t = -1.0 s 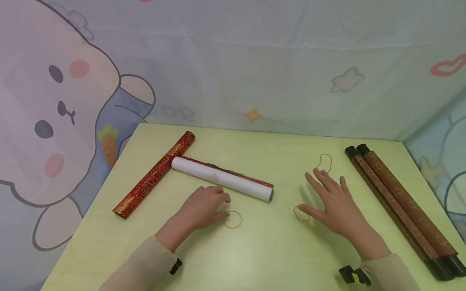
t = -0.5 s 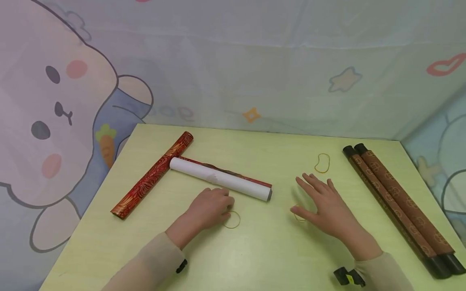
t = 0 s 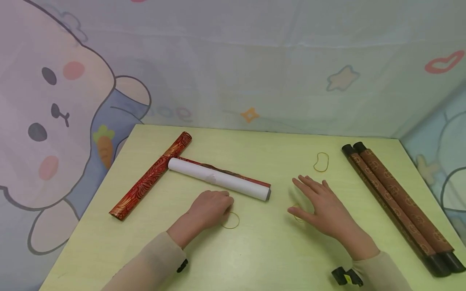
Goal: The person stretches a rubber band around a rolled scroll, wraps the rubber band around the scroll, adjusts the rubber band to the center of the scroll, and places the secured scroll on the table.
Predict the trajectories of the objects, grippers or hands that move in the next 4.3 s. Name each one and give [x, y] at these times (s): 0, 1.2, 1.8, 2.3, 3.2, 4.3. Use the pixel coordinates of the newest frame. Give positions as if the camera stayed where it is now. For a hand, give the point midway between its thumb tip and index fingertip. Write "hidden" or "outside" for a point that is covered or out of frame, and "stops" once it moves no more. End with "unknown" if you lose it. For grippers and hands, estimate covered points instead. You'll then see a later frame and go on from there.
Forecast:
yellow rubber band: [230, 220] [230, 220] [230, 220] [229, 222] [249, 185] [262, 172]
left hand: [224, 206] [228, 207] [225, 206] [226, 205] [240, 175] [258, 171]
right hand: [286, 191] [284, 193] [284, 194] [283, 195] [267, 183] [268, 171]

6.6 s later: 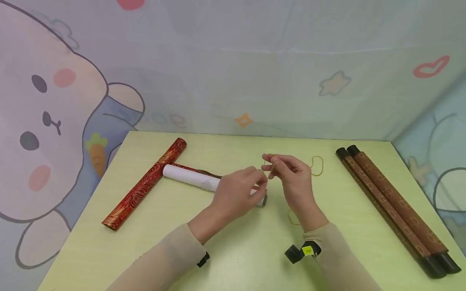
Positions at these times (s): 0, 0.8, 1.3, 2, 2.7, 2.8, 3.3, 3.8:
yellow rubber band: [268, 170] [277, 162] [280, 165] [280, 172] [280, 175] [280, 176] [282, 178] [288, 179]
left hand: [259, 182] [258, 181] [239, 178] [217, 179] [219, 182] [219, 182] [217, 184] [220, 182]
right hand: [267, 157] [265, 157] [266, 165] [267, 172] [267, 176] [267, 176] [268, 179] [275, 178]

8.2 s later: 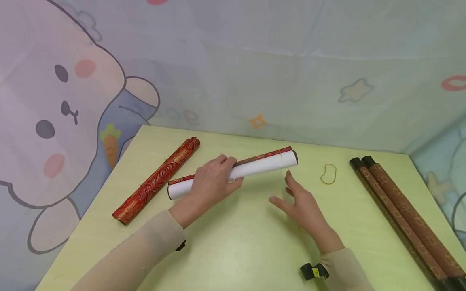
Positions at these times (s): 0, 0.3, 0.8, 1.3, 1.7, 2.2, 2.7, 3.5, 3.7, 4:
left hand: [237, 171] [237, 171] [236, 172] [237, 171] [238, 173] [235, 172] [232, 177] [231, 178] [232, 176] [231, 173]
right hand: [275, 182] [275, 185] [271, 190] [279, 185] [280, 183] [281, 176] [287, 172] [285, 164] [284, 163] [281, 163]

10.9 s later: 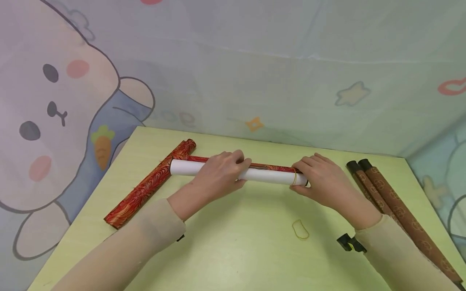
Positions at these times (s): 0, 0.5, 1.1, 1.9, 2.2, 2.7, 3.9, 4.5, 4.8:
white rolled scroll with red trim: [239, 171] [240, 171] [241, 171] [241, 166] [243, 163] [246, 157] [251, 157] stops
yellow rubber band: [296, 177] [293, 177] [295, 178] [295, 171] [297, 168] [302, 164] [305, 163] stops
left hand: [244, 169] [245, 171] [247, 170] [250, 164] [251, 159] [240, 149] stops
right hand: [288, 178] [286, 179] [283, 175] [285, 167] [289, 164] [294, 159] [296, 159] [293, 159] [298, 159]

